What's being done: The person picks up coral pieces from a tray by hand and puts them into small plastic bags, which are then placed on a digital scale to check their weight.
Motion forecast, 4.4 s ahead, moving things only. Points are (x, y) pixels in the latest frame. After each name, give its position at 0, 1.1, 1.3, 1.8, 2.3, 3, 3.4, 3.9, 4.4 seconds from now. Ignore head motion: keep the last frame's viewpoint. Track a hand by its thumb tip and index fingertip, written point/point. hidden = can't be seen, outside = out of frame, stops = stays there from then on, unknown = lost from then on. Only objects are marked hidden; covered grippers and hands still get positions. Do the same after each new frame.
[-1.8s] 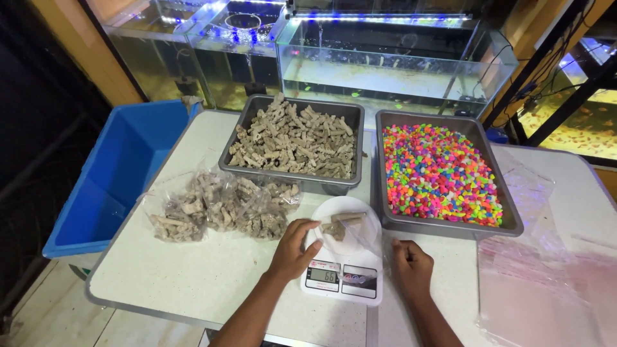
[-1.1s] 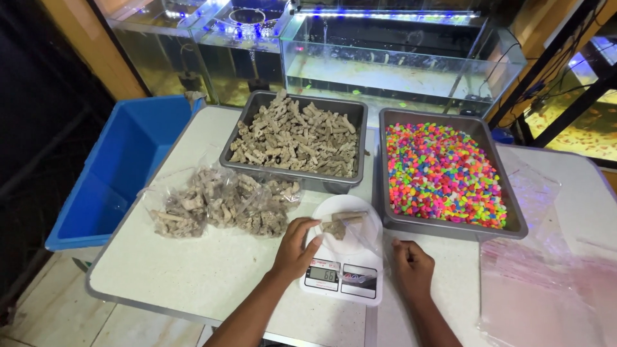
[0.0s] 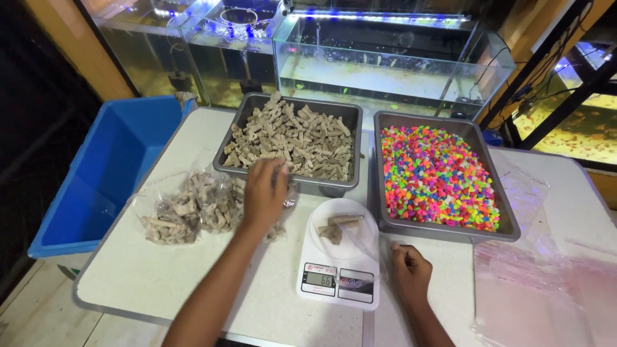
small knobbly coral piece: hidden (295, 175) (311, 244) (345, 250) stops
left hand: (284, 171)/(284, 161) (289, 177)/(296, 167) (310, 246)/(313, 246) (350, 264)/(358, 261) (327, 258)/(333, 262) (306, 251)/(307, 241) (304, 256)/(309, 238) (307, 249)/(311, 235) (309, 244)/(309, 233)

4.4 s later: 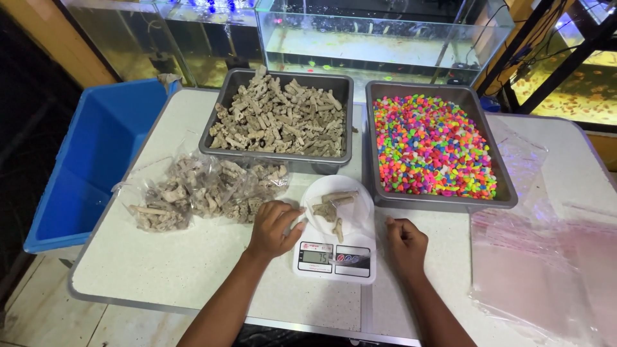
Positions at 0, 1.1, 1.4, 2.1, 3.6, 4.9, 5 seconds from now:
short beige coral piece: hidden hidden hidden (265, 124) (357, 245) hidden hidden
left hand: (304, 223)/(303, 212) (270, 137)/(272, 150) (265, 134)/(274, 143) (264, 129)/(267, 121) (350, 267)/(332, 244) (324, 189)/(324, 176) (330, 201)/(325, 179)
right hand: (390, 221)/(385, 228) (389, 223)/(384, 232) (388, 222)/(383, 232) (392, 221)/(389, 235) (361, 264)/(370, 233) (372, 193)/(371, 184) (370, 195)/(371, 186)

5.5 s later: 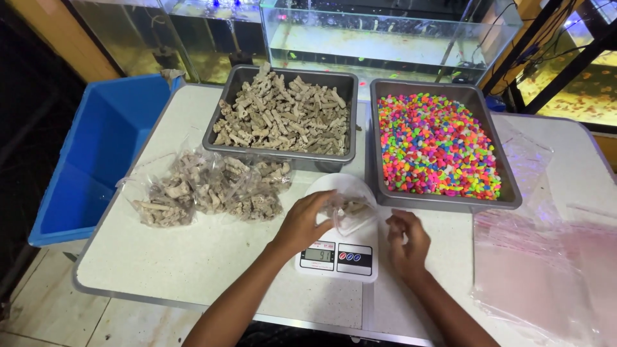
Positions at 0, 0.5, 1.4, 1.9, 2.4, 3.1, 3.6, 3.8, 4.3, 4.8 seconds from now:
left hand: (331, 223)/(336, 193) (317, 210)/(326, 197) (308, 207)/(308, 200) (313, 211)/(308, 201) (334, 232)/(336, 218) (345, 243)/(330, 232) (359, 229)/(355, 221) (357, 220)/(356, 220) (296, 201)/(299, 201) (289, 141)/(280, 137)
right hand: (396, 225)/(394, 211) (367, 219)/(368, 206) (390, 222)/(386, 210) (378, 227)/(387, 213) (358, 240)/(367, 230) (372, 231)/(369, 228) (374, 255)/(385, 231) (383, 251)/(392, 227) (407, 215)/(384, 229) (403, 211)/(387, 231)

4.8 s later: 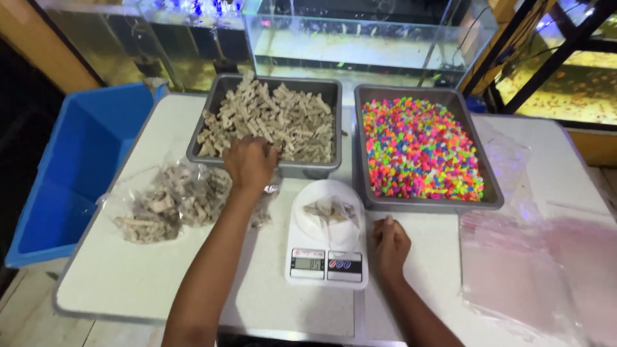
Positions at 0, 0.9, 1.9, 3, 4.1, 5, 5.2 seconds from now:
left hand: (275, 150)/(265, 146) (272, 138)/(267, 149) (267, 139)/(261, 141) (320, 244)/(329, 237) (326, 218)/(324, 212) (327, 227)/(330, 214) (326, 213)/(317, 210)
right hand: (391, 216)/(376, 236) (393, 215)/(376, 236) (392, 213)/(376, 233) (390, 218)/(376, 236) (392, 216)/(374, 233) (359, 225)/(360, 229) (360, 219)/(362, 223)

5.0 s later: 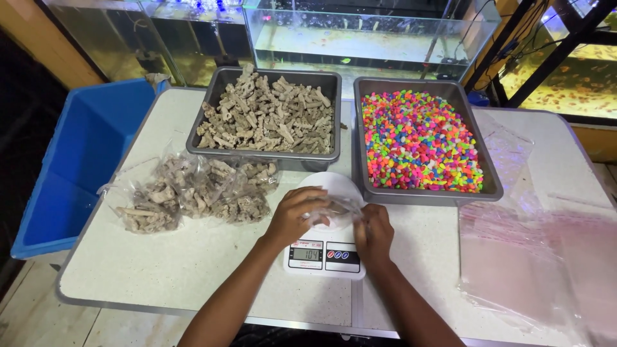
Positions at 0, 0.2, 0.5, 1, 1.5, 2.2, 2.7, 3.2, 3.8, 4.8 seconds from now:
left hand: (326, 217)/(329, 205) (325, 204)/(317, 200) (320, 207)/(317, 209) (308, 196)/(308, 199) (318, 213)/(312, 205) (311, 215)/(309, 205) (307, 212)/(320, 206) (312, 204)/(323, 195) (313, 202)/(323, 196) (304, 218)/(320, 202)
right hand: (358, 215)/(359, 219) (359, 209)/(360, 213) (361, 210)/(361, 211) (365, 212)/(362, 209) (356, 215)/(354, 212) (349, 231)/(362, 216) (353, 235)/(350, 236) (326, 239)/(345, 230) (343, 239)/(344, 240) (343, 245)/(349, 236)

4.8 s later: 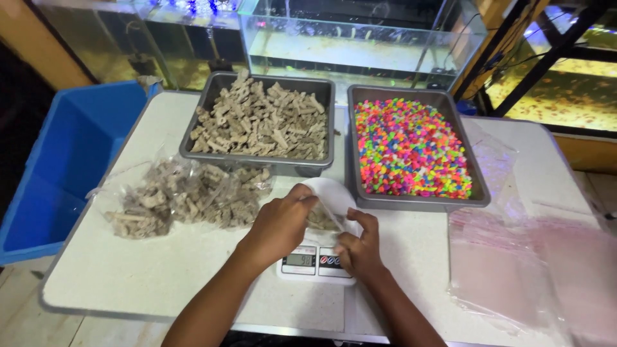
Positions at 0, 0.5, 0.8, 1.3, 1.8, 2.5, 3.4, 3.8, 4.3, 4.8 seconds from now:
left hand: (296, 222)/(313, 206) (308, 195)/(331, 175) (304, 189)/(304, 173) (295, 244)/(298, 191) (278, 221)/(293, 191) (277, 220)/(294, 191) (277, 219)/(295, 190) (277, 219)/(296, 191) (274, 218)/(293, 190) (259, 152)/(257, 144)
right hand: (335, 249)/(341, 240) (335, 222)/(333, 206) (338, 218)/(337, 204) (330, 222)/(338, 207) (363, 220)/(351, 211) (370, 220)/(356, 212) (365, 223)/(362, 207) stops

